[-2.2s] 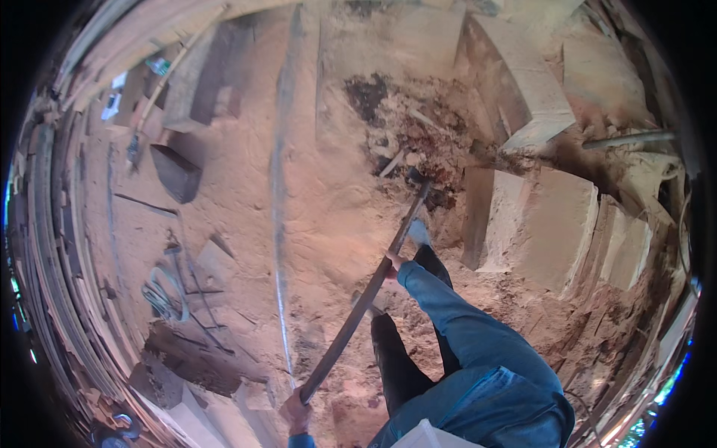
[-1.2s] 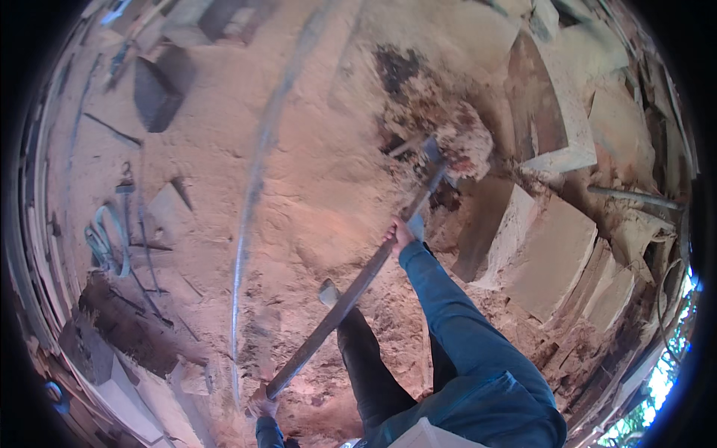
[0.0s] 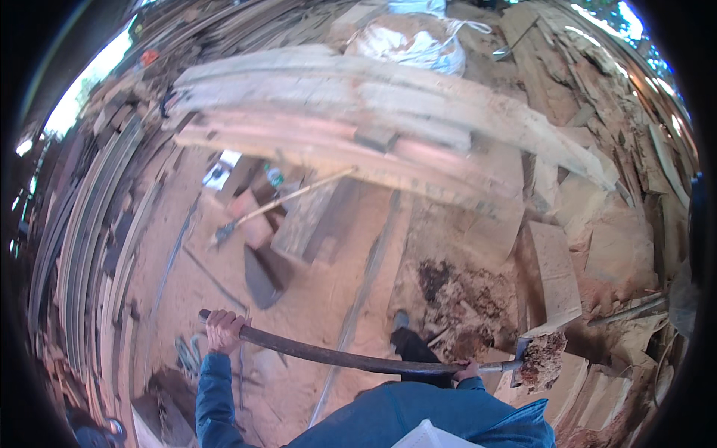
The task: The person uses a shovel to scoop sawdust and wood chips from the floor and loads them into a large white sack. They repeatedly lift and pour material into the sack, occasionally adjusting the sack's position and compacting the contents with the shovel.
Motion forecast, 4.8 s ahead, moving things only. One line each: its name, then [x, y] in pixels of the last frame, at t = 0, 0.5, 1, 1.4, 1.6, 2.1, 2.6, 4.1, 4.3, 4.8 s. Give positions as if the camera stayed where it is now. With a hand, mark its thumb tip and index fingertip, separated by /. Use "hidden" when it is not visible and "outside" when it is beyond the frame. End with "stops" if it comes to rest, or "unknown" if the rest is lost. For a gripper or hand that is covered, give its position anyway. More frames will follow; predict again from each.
long-handled dark shovel: [392, 365] [418, 242] [407, 106] [409, 76] [414, 76] [431, 115] [419, 137] [438, 103] stops
left hand: [248, 324]/[241, 325] [274, 179]/[270, 176] [271, 100]/[270, 96] [355, 86]/[349, 87] [340, 102]/[335, 101] [328, 172]/[326, 173] [386, 207]/[381, 211] [205, 340]/[209, 342] [199, 382]/[203, 384] [117, 251]/[123, 250]
right hand: [470, 357]/[468, 363] [502, 239]/[499, 243] [453, 63]/[453, 65] [401, 26]/[402, 28] [402, 35]/[404, 37] [413, 98]/[413, 102] [430, 154]/[425, 155] [315, 272]/[317, 268] [308, 287]/[310, 283] [275, 234]/[277, 239]

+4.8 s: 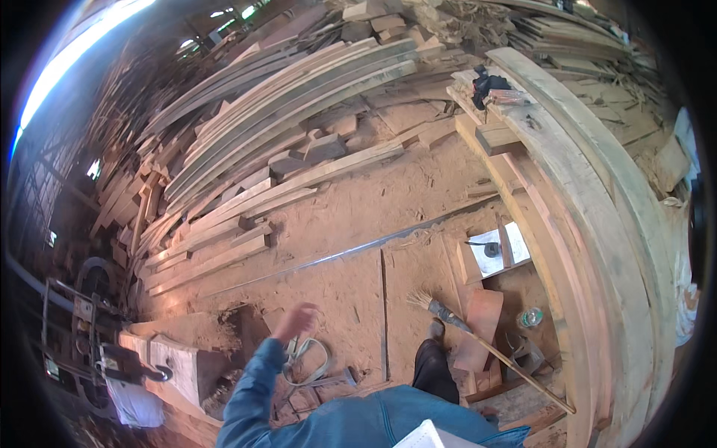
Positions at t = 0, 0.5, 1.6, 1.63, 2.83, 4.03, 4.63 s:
left hand: [305, 307]/[316, 306] [319, 376]/[318, 375] [340, 215]/[343, 216] [342, 213]/[344, 214] [385, 128]/[386, 132] [404, 64]/[406, 66] [421, 53]/[422, 56]
right hand: [482, 398]/[478, 399] [478, 328]/[476, 329] [463, 212]/[462, 214] [463, 207]/[462, 208] [465, 83]/[467, 83] [467, 98]/[470, 108] [500, 55]/[506, 59]

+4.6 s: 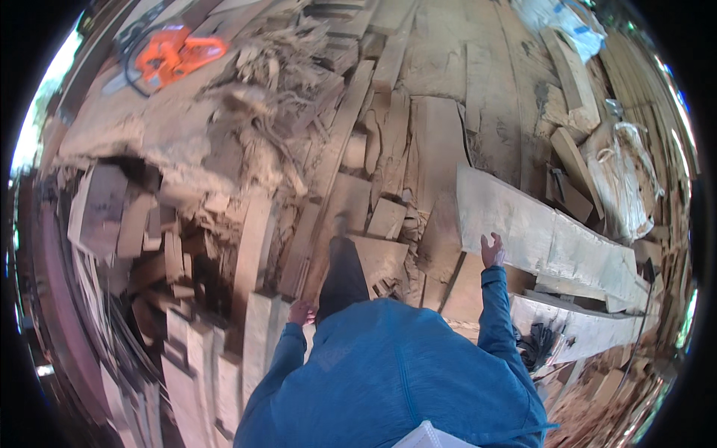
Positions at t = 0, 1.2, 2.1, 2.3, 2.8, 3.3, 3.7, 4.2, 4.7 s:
left hand: [308, 304]/[311, 303] [347, 143]/[347, 145] [475, 35]/[472, 37] [542, 18]/[541, 23] [602, 34]/[605, 38] [621, 57]/[623, 58] [622, 59]/[625, 62] [601, 96]/[599, 98] [553, 78]/[553, 78]
right hand: [482, 238]/[492, 235] [433, 240]/[442, 250] [503, 161]/[499, 165] [508, 150]/[505, 155] [529, 179]/[526, 180] [555, 176]/[552, 177] [556, 156]/[553, 157] [564, 159]/[563, 160] [594, 169]/[592, 170]

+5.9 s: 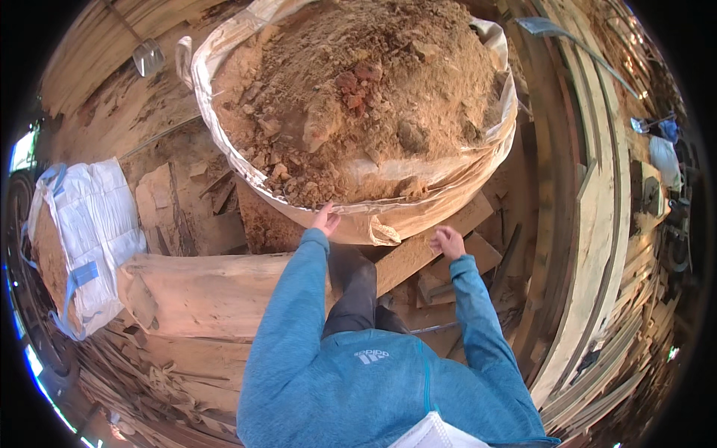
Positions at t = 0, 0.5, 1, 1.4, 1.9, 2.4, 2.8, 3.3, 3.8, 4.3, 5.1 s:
large white sack with white loops: [356, 118] [356, 102] [365, 104] [355, 155] [324, 143] [329, 124] [375, 146] [387, 170] [369, 132] [356, 116] [373, 180]
left hand: [331, 202]/[332, 205] [320, 208]/[316, 205] [293, 196]/[296, 198] [248, 247]/[249, 238] [221, 190]/[228, 192] [213, 137]/[208, 147] [239, 176]/[236, 175] [255, 207]/[253, 203] [256, 203]/[254, 200] [256, 210]/[252, 205] [244, 211]/[243, 205]
right hand: [437, 232]/[436, 230] [447, 176]/[438, 188] [457, 173]/[462, 170] [448, 241]/[456, 231] [450, 226]/[457, 217] [450, 253]/[453, 241] [445, 259]/[445, 252] [471, 303]/[474, 287] [470, 145]/[500, 114] [460, 49]/[463, 47] [536, 148]/[520, 171]

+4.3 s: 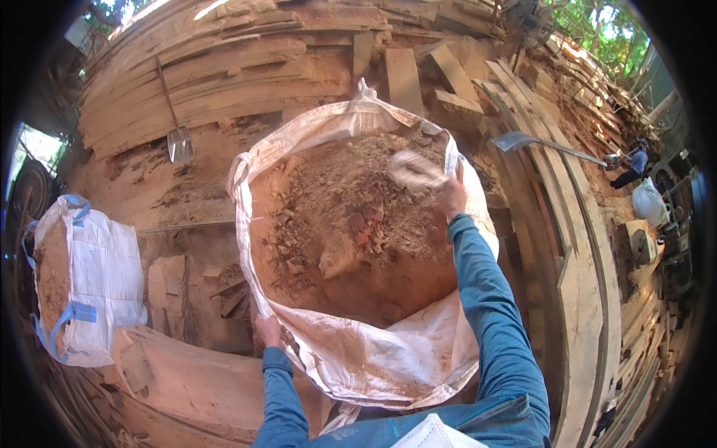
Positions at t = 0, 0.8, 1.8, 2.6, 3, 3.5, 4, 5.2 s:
large white sack with white loops: [364, 246] [366, 252] [383, 267] [380, 272] [370, 266] stops
left hand: [272, 316]/[268, 312] [261, 315]/[260, 310] [263, 315]/[261, 314] [374, 357]/[362, 350] [364, 363]/[358, 361] [372, 359]/[364, 351] [378, 367]/[377, 350] [341, 400]/[330, 393]
right hand: [442, 186]/[444, 184] [503, 255]/[492, 276] [578, 241]/[568, 250] [585, 227]/[580, 230] [567, 240]/[560, 243] [563, 249]/[548, 253] [511, 387]/[511, 389] [457, 441]/[455, 439]

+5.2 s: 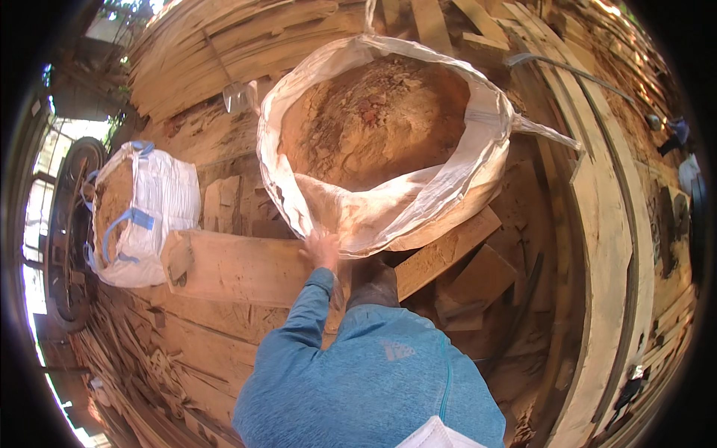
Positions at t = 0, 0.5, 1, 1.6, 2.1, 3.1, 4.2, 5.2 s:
large white sack with white loops: [383, 146] [384, 148] [384, 148] [384, 148] [384, 148] [380, 146] [371, 134] [394, 164]
left hand: [339, 243]/[332, 237] [321, 289]/[315, 291] [325, 287]/[323, 289] [328, 291]/[327, 292] [332, 285]/[334, 287] [303, 215]/[296, 220] [277, 149]/[276, 161] [307, 199]/[302, 198]
right hand: [465, 356]/[464, 354] [475, 348]/[474, 344] [464, 356]/[461, 355] [461, 356]/[459, 354] [460, 355]/[459, 353] [417, 229]/[415, 241] [448, 173]/[450, 170] [468, 270]/[469, 262]

